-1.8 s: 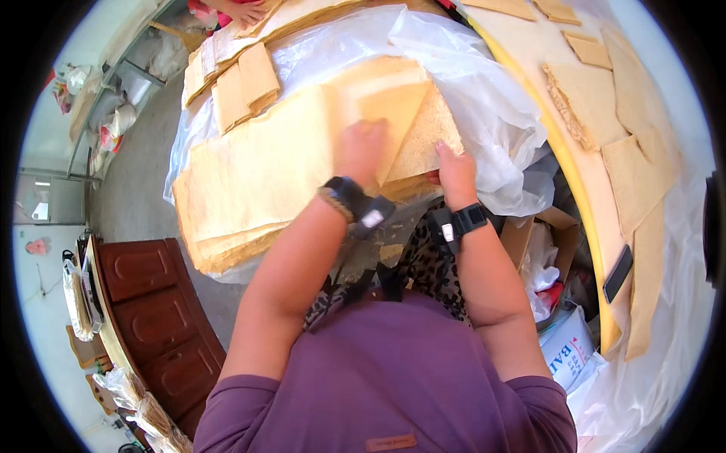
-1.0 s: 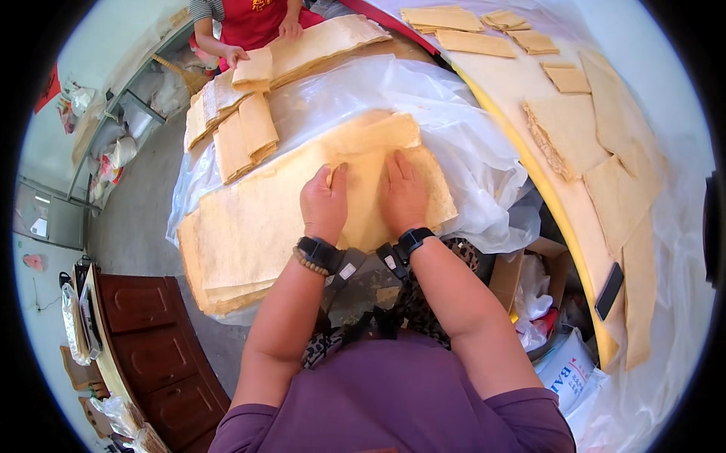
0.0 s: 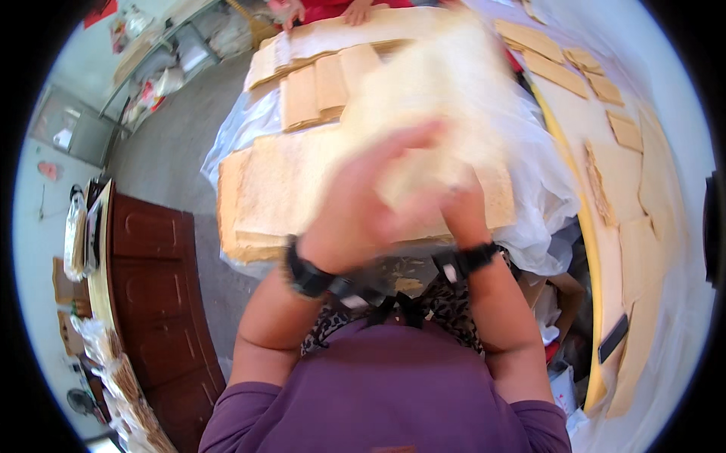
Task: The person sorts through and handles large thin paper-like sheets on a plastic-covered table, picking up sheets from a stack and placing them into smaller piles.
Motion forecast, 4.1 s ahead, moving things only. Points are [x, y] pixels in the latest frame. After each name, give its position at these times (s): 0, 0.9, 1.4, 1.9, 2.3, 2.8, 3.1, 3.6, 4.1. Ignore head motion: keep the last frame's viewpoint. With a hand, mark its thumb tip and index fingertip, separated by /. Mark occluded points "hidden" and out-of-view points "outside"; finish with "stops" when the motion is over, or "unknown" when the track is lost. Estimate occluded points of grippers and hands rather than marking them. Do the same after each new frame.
thin tan sheet: [420, 108] [357, 186] [313, 191] [315, 183] [315, 189] [319, 174] [319, 172] [328, 185] [317, 140]
thin tan sheet with a small tear: [312, 187] [312, 187] [312, 187] [312, 187] [312, 187] [312, 187] [236, 229] [286, 248] [309, 220]
left hand: [436, 184]/[429, 125] [363, 231]/[361, 200] [252, 203]/[269, 200] [265, 220]/[248, 204] [262, 217]/[248, 208] [256, 230]/[267, 254] [276, 233]/[286, 246] [311, 254]/[326, 263] [282, 208]/[288, 205]
right hand: [434, 183]/[441, 159] [493, 200]/[489, 207] [278, 220]/[283, 202] [341, 191]/[342, 162] [354, 184]/[371, 166] [317, 241]/[317, 207] [321, 245]/[312, 215] [345, 255]/[332, 233] [353, 133]/[357, 126]

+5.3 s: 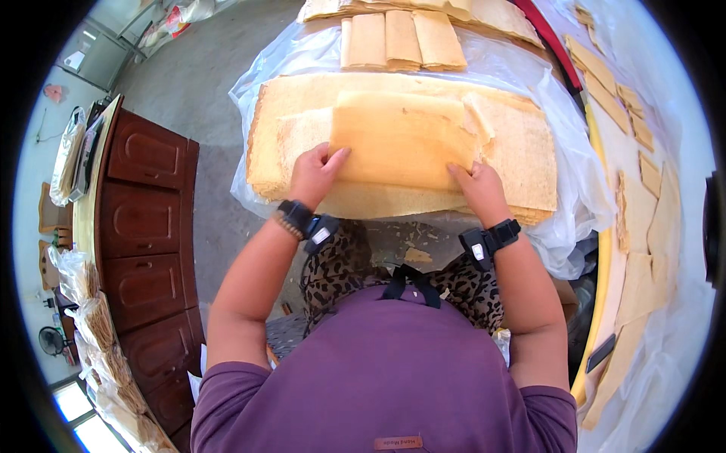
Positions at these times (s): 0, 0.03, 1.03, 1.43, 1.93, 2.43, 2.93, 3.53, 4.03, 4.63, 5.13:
thin tan sheet: [403, 142] [403, 141] [403, 141] [415, 141] [397, 141] [419, 65] [422, 38] stops
thin tan sheet with a small tear: [391, 195] [391, 195] [391, 195] [391, 195] [391, 195] [391, 195] [391, 195] [416, 142] [412, 152] [347, 162] [348, 160]
left hand: [344, 154]/[339, 160] [346, 152]/[338, 159] [354, 125]/[347, 130] [409, 164]/[403, 123] [372, 160]/[370, 127] [317, 133]/[310, 105] [292, 213]/[287, 211] [240, 163]/[242, 164] [261, 179]/[261, 178] [305, 190]/[306, 180] [306, 188]/[310, 188]
right hand: [450, 166]/[458, 177] [448, 166]/[459, 175] [460, 137]/[465, 148] [444, 135]/[458, 130] [415, 160]/[430, 121] [448, 89]/[443, 82] [491, 43]/[486, 43] [539, 226]/[531, 225] [555, 191]/[550, 194] [327, 183]/[333, 176] [377, 167]/[382, 132]

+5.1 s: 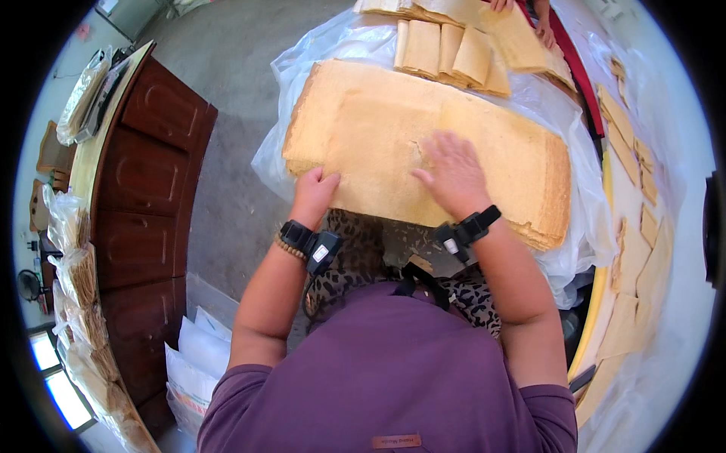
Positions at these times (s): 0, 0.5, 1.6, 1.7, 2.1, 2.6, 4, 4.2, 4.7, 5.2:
thin tan sheet with a small tear: [397, 156] [412, 158] [489, 174] [487, 182] [485, 184] [493, 184] [501, 115] [473, 30] [442, 45] [442, 45]
left hand: [337, 175]/[339, 176] [343, 180]/[347, 177] [437, 171]/[430, 169] [438, 166]/[427, 165] [435, 175]/[425, 143] [435, 185]/[449, 162] [457, 105]/[457, 101] [440, 49]/[434, 49] [424, 64]/[416, 58] [462, 157]/[466, 156]
right hand: [416, 169]/[426, 137] [428, 188]/[429, 150] [521, 217]/[518, 222] [521, 209]/[521, 217] [508, 204]/[522, 186] [520, 212]/[520, 201] [557, 233]/[567, 221] [547, 273]/[548, 266] [549, 297]/[549, 289] [600, 349]/[597, 360]

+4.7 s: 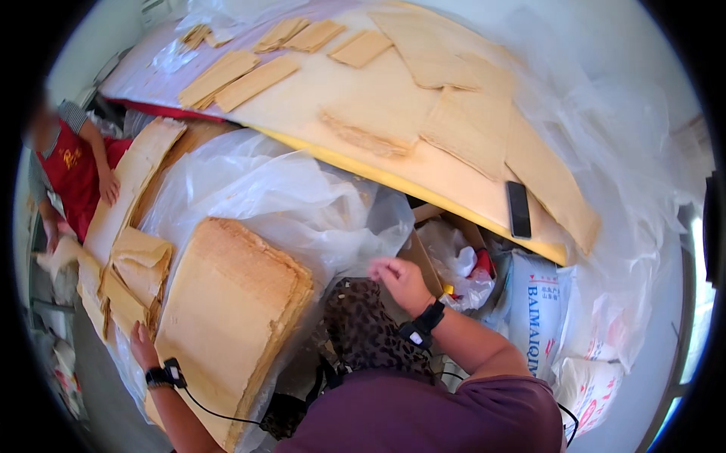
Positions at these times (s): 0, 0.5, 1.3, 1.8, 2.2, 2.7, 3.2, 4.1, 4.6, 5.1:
long layered tan sheet: [431, 51] [431, 51] [431, 51] [431, 51] [431, 51] [431, 49] [451, 61] [313, 243] [186, 371] [200, 365]
left hand: [142, 324]/[139, 321] [215, 341]/[215, 334] [216, 344]/[217, 336] [218, 342]/[219, 336] [218, 352]/[220, 346] [217, 360]/[220, 355] [220, 344]/[223, 340] [234, 342]/[203, 312] [153, 449]/[139, 443] [265, 325]/[244, 307]
right hand: [381, 267]/[372, 263] [489, 156]/[503, 157] [480, 141]/[495, 138] [385, 142]/[392, 144] [408, 95]/[411, 91] [422, 82]/[428, 83] [474, 64]/[479, 79] [445, 203]/[416, 211] [277, 276]/[270, 264] [272, 289]/[269, 288]

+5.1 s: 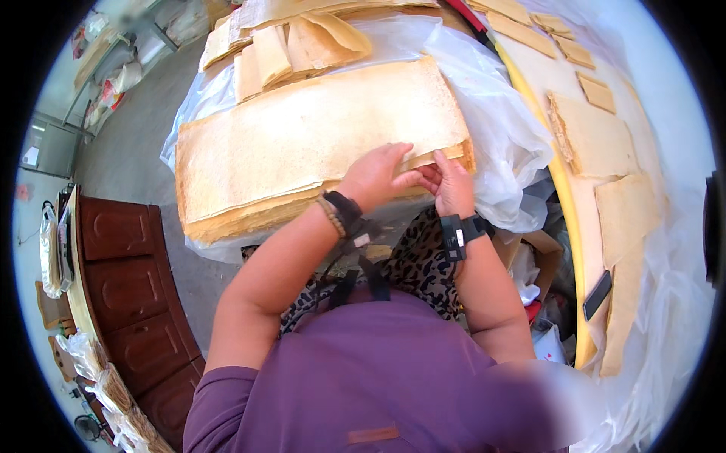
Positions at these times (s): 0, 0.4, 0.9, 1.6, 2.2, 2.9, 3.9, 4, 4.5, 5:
long layered tan sheet: [323, 136] [335, 133] [337, 130] [337, 125] [336, 127] [323, 131] [301, 136] [303, 135] [318, 136] [306, 137]
left hand: [411, 169]/[407, 142] [422, 160]/[411, 152] [414, 153]/[410, 151] [431, 146]/[430, 141] [424, 142]/[420, 143] [369, 122]/[369, 119] [389, 109]/[388, 100] [379, 114]/[378, 115] [328, 102]/[323, 111] [356, 89]/[364, 96]
right hand: [437, 155]/[431, 154] [437, 148]/[433, 152] [444, 147]/[441, 143] [446, 143]/[440, 152] [444, 127]/[445, 131] [434, 115]/[437, 114] [420, 88]/[418, 87] [423, 86]/[423, 87] [442, 96]/[444, 96] [403, 140]/[398, 123]

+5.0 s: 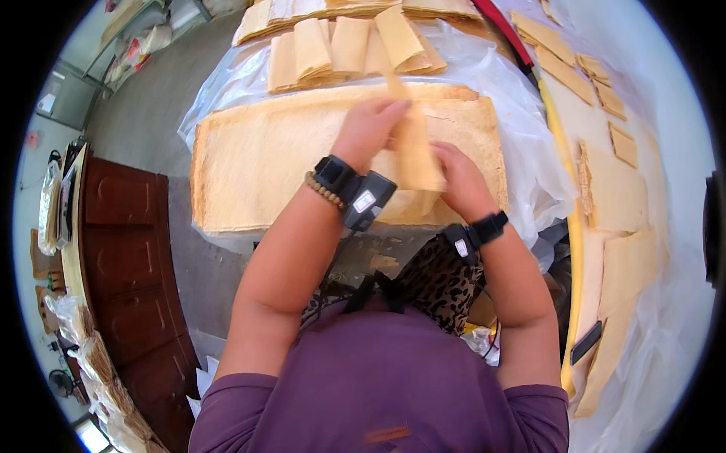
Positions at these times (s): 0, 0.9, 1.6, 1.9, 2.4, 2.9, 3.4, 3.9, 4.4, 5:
long layered tan sheet: [352, 153] [339, 158] [326, 150] [332, 143] [340, 149] [346, 153] [339, 151] [340, 123] [371, 131] [424, 136]
left hand: [406, 107]/[410, 115] [396, 242]/[410, 221] [393, 232]/[397, 203] [315, 211]/[303, 212] [251, 205]/[249, 198] [262, 201]/[263, 184] [273, 163]/[277, 149] [297, 141]/[295, 136] [330, 138]/[322, 120] [408, 156]/[405, 121]
right hand: [438, 167]/[436, 148] [444, 179]/[438, 181] [463, 151]/[447, 155] [479, 160]/[473, 168] [462, 171]/[461, 198] [274, 179]/[278, 176] [282, 136]/[291, 134] [348, 103]/[352, 126] [424, 62]/[412, 72] [590, 87]/[579, 81]

